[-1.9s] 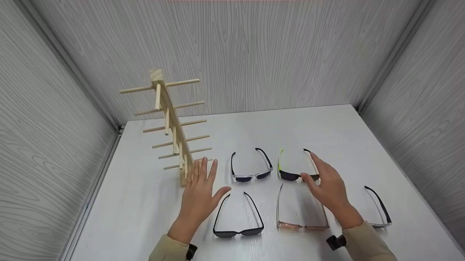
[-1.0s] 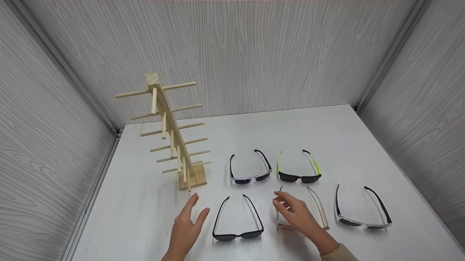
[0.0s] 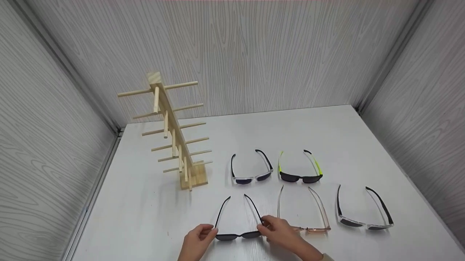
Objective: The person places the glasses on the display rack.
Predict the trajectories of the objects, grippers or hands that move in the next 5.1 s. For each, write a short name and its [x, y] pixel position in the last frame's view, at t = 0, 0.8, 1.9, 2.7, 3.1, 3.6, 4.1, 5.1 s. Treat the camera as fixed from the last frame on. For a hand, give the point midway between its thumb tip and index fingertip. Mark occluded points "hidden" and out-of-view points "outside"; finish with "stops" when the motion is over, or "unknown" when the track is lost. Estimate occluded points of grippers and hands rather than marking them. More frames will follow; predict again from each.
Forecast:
black sunglasses: [238, 236] [237, 235] [221, 221] [212, 213] [206, 208] [199, 201] [194, 196] [190, 187]
left hand: [214, 223] [214, 225] [198, 214] [187, 210] [181, 205] [173, 198] [170, 191] [167, 180]
right hand: [254, 221] [251, 222] [236, 204] [226, 194] [219, 189] [214, 185] [210, 181] [206, 173]

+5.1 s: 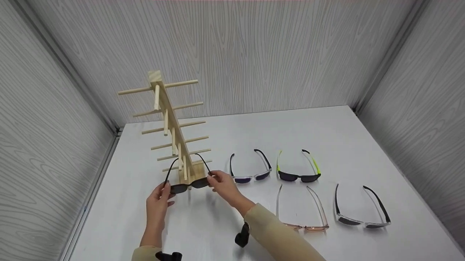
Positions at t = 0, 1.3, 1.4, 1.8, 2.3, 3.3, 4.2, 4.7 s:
left hand: [166, 179] [164, 182] [162, 182] [158, 185] [167, 187] [201, 187] [226, 187] [237, 190]
right hand: [205, 172] [209, 174] [210, 175] [217, 175] [229, 178] [259, 179] [291, 184] [315, 187]

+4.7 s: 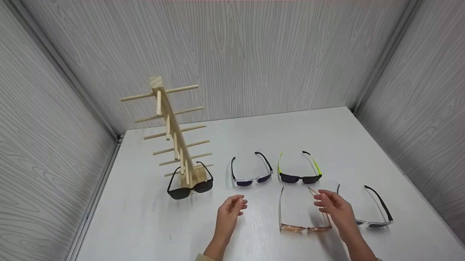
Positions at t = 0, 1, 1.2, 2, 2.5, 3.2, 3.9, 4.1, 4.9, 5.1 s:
pink translucent glasses: [306, 228] [306, 228] [306, 228] [305, 230] [305, 230] [304, 225] [298, 218] [295, 215] [284, 210] [280, 209]
left hand: [240, 193] [268, 205] [271, 207] [279, 213] [280, 214] [279, 211] [271, 204] [270, 201] [258, 198] [255, 197]
right hand: [316, 188] [337, 204] [335, 208] [328, 215] [324, 215] [324, 210] [318, 201] [315, 199] [303, 193] [299, 192]

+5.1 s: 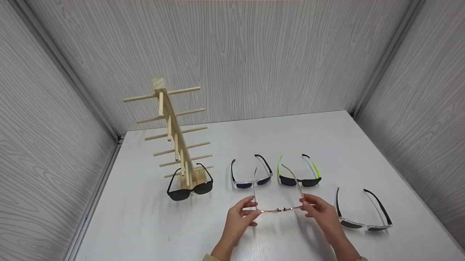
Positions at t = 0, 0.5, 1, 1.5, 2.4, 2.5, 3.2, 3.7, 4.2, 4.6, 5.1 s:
pink translucent glasses: [280, 210] [275, 208] [265, 206] [255, 204] [240, 199] [238, 199] [226, 198] [218, 197] [208, 195] [198, 193] [194, 188]
left hand: [254, 199] [248, 198] [238, 196] [228, 196] [212, 195] [210, 195] [198, 196] [189, 196] [178, 193] [171, 187] [166, 181]
right hand: [299, 195] [292, 192] [283, 190] [273, 187] [257, 181] [255, 180] [243, 178] [234, 177] [225, 176] [219, 175] [215, 172]

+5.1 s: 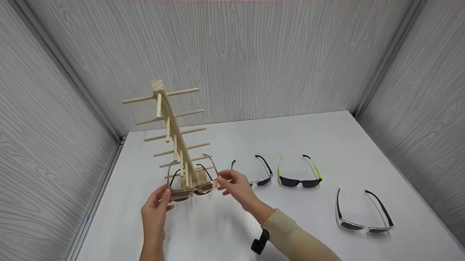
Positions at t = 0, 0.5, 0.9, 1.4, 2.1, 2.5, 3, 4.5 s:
pink translucent glasses: [193, 189] [190, 187] [189, 185] [188, 184] stops
left hand: [166, 182] [163, 178] [161, 177] [160, 175] [158, 178] [157, 183] [164, 190] [203, 194]
right hand: [214, 173] [211, 172] [209, 172] [207, 171] [210, 171] [216, 175] [225, 179] [258, 184]

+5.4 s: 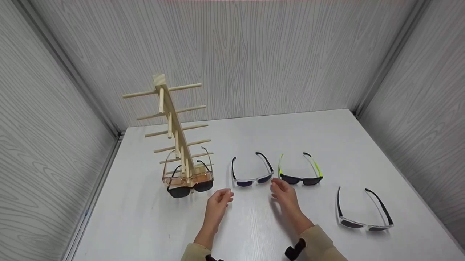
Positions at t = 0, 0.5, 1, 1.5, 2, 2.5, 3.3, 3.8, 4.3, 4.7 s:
left hand: [227, 186] [230, 183] [230, 181] [232, 179] [233, 178] [233, 178] [233, 181] [234, 182] [235, 179] [235, 178]

